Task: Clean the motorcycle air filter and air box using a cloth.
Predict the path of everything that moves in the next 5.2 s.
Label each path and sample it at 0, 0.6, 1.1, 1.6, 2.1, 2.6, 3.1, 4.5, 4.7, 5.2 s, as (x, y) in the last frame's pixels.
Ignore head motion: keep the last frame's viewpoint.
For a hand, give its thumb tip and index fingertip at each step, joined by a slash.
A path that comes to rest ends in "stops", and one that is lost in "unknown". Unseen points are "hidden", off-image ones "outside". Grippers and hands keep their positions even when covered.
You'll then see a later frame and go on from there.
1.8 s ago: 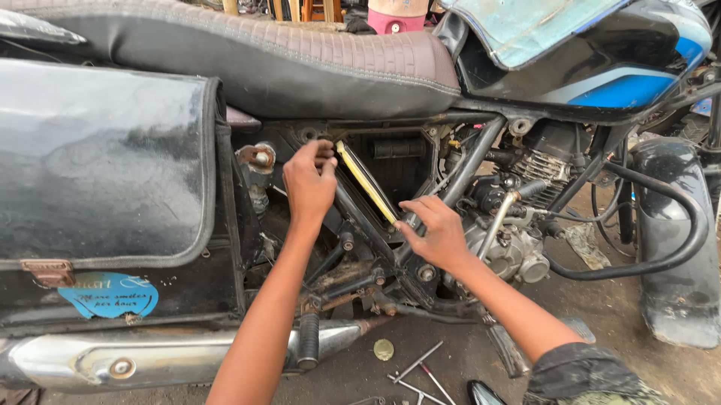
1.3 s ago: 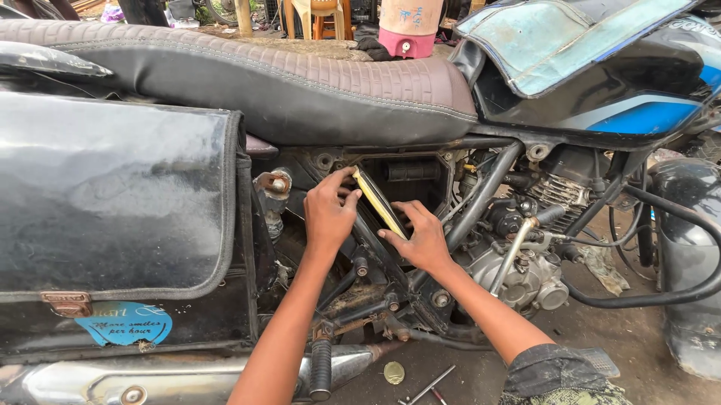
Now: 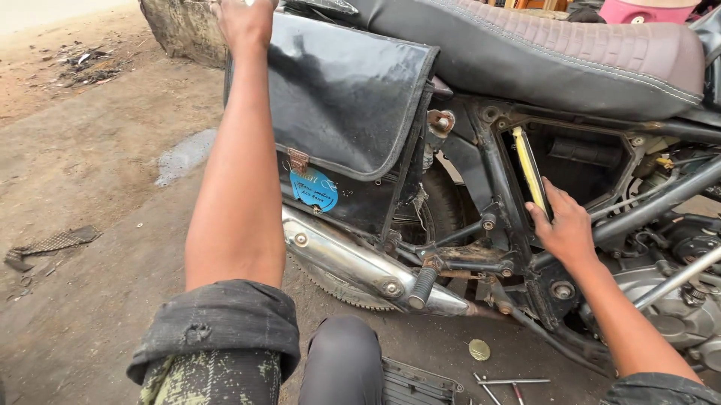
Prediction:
left hand: outside (365, 11)/outside (542, 208)/(551, 168) (521, 228)/(533, 195) (520, 227)/(535, 196) (522, 229)/(538, 200) (541, 203)/(540, 155) (526, 151)/(524, 131) (525, 144)/(525, 131) (521, 138)/(521, 128)
right hand: (529, 203)/(545, 175) (533, 204)/(550, 176) (546, 219)/(568, 188) (550, 210)/(563, 190) (553, 207)/(563, 191) (539, 197)/(561, 164) (540, 188)/(560, 150) (535, 208)/(561, 169) (535, 210)/(559, 172) (532, 210)/(556, 173)

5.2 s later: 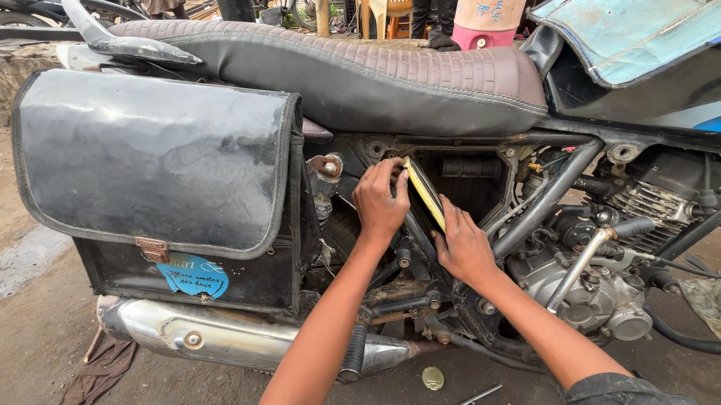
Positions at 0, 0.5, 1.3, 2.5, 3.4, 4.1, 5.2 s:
left hand: (403, 172)/(401, 163) (416, 175)/(407, 158) (410, 169)/(405, 162) (407, 164)/(403, 164) (404, 161)/(400, 154) (418, 180)/(407, 151) (403, 178)/(406, 158)
right hand: (436, 233)/(445, 194) (437, 233)/(446, 195) (436, 234)/(445, 193) (437, 237)/(447, 195) outside (434, 231)/(442, 197) (439, 239)/(446, 199)

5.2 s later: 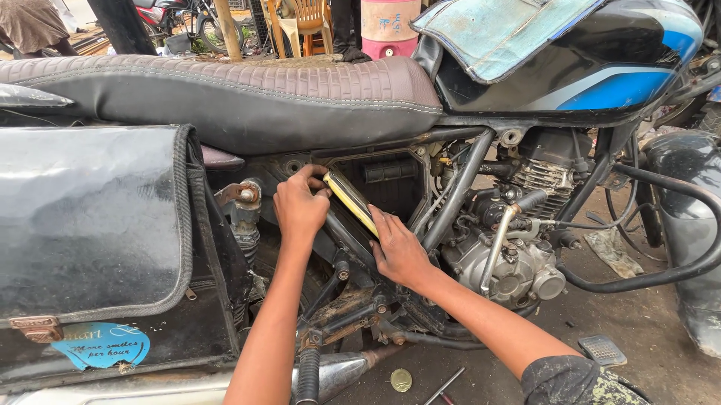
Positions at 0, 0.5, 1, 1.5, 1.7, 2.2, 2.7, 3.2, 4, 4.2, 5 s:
yellow foam air filter with black frame: (351, 204) (351, 204) (351, 204) (351, 204) (351, 204) (351, 204) (351, 204) (351, 204) (351, 204) (350, 194) (397, 212)
left hand: (326, 190)/(324, 170) (328, 190)/(325, 171) (327, 188)/(323, 171) (322, 183)/(314, 168) (324, 172)/(312, 160) (317, 158)/(305, 144) (313, 161)/(304, 151) (306, 165)/(289, 159) (309, 192)/(309, 171) (310, 195)/(314, 174) (319, 183)/(314, 166)
right hand: (374, 243)/(372, 203) (377, 243)/(375, 203) (500, 121)/(442, 128) (455, 123)/(413, 124) (445, 125)/(410, 126) (469, 125)/(447, 102) (694, 165)/(648, 153) (677, 177)/(637, 170) (370, 223)/(372, 200) (361, 222)/(364, 184) (425, 235)/(412, 210)

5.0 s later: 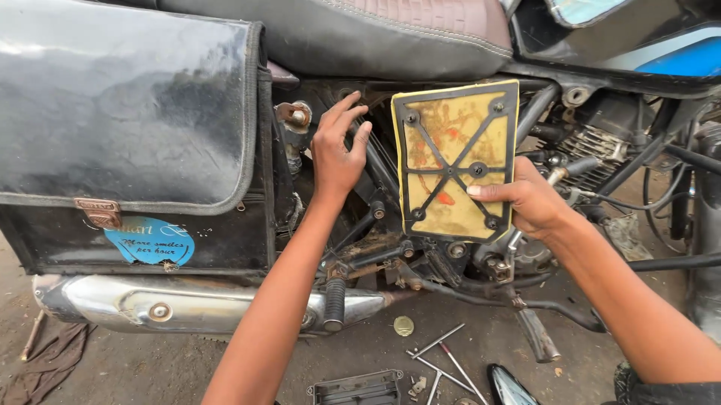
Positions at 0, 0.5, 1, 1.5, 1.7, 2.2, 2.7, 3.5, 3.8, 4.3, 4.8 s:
yellow foam air filter with black frame: (453, 163) (469, 170) (420, 175) (423, 178) (425, 182) (435, 182) (444, 185) (457, 151) (461, 147) (452, 153) (452, 155)
dirty metal mesh filter screen: hidden hidden hidden hidden hidden hidden hidden (441, 178) (441, 187) (428, 196) (430, 192)
red and navy cloth: hidden hidden hidden (574, 83) (522, 175) (470, 167) (469, 263) (486, 232) (520, 219) (489, 198) (514, 254)
left hand: (370, 125)/(368, 107) (399, 129)/(402, 118) (386, 139)/(390, 140) (390, 144)/(389, 143) (393, 145)/(394, 143) (399, 147)/(393, 142) (404, 148)/(404, 152) (391, 126)/(381, 133) (400, 124)/(392, 147) (412, 134)/(385, 157) (421, 133)/(394, 147)
right hand: (473, 193)/(460, 166) (482, 195)/(467, 169) (546, 87)/(535, 72) (595, 54)/(572, 41) (508, 158)/(517, 150) (484, 204)/(468, 177) (473, 243)/(459, 241) (465, 224)/(484, 191) (505, 209)/(517, 181) (482, 202)/(486, 191) (487, 215)/(509, 231)

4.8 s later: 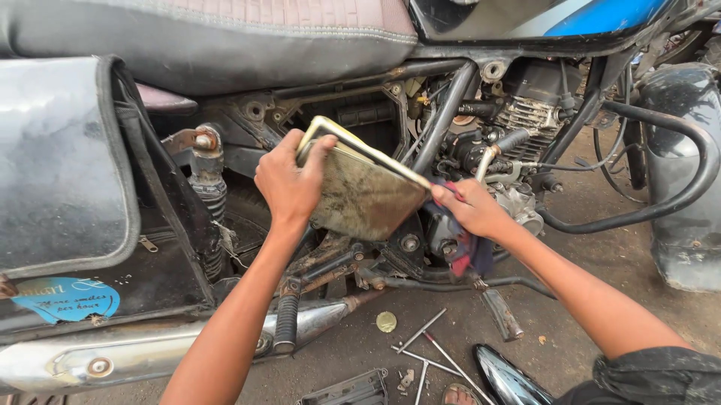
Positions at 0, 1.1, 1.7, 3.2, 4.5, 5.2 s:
yellow foam air filter with black frame: (363, 151) (359, 140) (320, 100) (358, 92) (349, 164) (365, 145)
dirty metal mesh filter screen: (363, 189) (368, 192) (332, 152) (381, 141) (390, 176) (414, 164)
red and navy cloth: (464, 234) (437, 188) (408, 258) (407, 240) (446, 212) (455, 252)
left hand: (329, 133)/(310, 152) (302, 129)/(312, 162) (243, 113)/(277, 124) (291, 133)/(316, 137) (369, 191)/(370, 180) (374, 178)/(369, 173)
right hand: (430, 199)/(456, 212) (437, 172)/(447, 135) (404, 234)/(421, 253) (413, 172)/(407, 181) (450, 150)/(453, 159) (435, 197)/(442, 192)

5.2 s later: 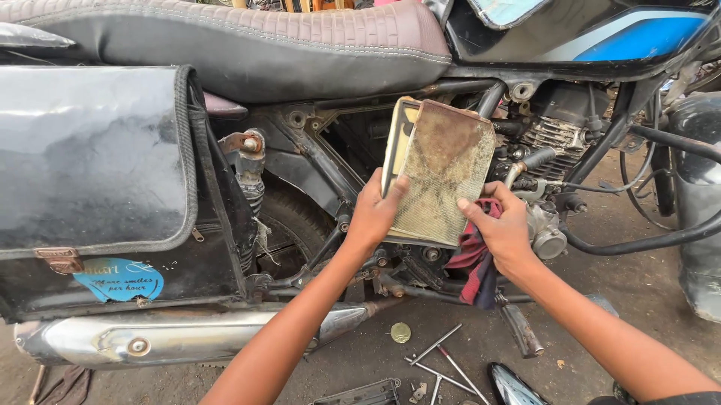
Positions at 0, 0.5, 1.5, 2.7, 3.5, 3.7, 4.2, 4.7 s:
yellow foam air filter with black frame: (400, 152) (406, 177) (394, 190) (398, 188) (378, 211) (389, 218) (375, 219) (372, 220)
dirty metal mesh filter screen: (443, 172) (472, 184) (477, 201) (464, 183) (508, 139) (457, 183) (447, 206) (435, 218)
red and navy cloth: (478, 254) (515, 248) (533, 245) (480, 260) (528, 221) (495, 267) (502, 252) (488, 254)
left hand: (406, 182)/(400, 178) (375, 175)/(379, 180) (368, 185)/(356, 191) (362, 198)/(375, 185) (353, 207)/(353, 201) (357, 210)/(365, 209) (345, 208)/(350, 210) (344, 213)/(348, 212)
right hand: (461, 203)/(468, 199) (531, 173)/(520, 179) (501, 210)/(499, 202) (469, 217)/(465, 213) (524, 178)/(566, 128) (484, 216)/(487, 169) (481, 223)/(469, 203) (472, 225)/(473, 220)

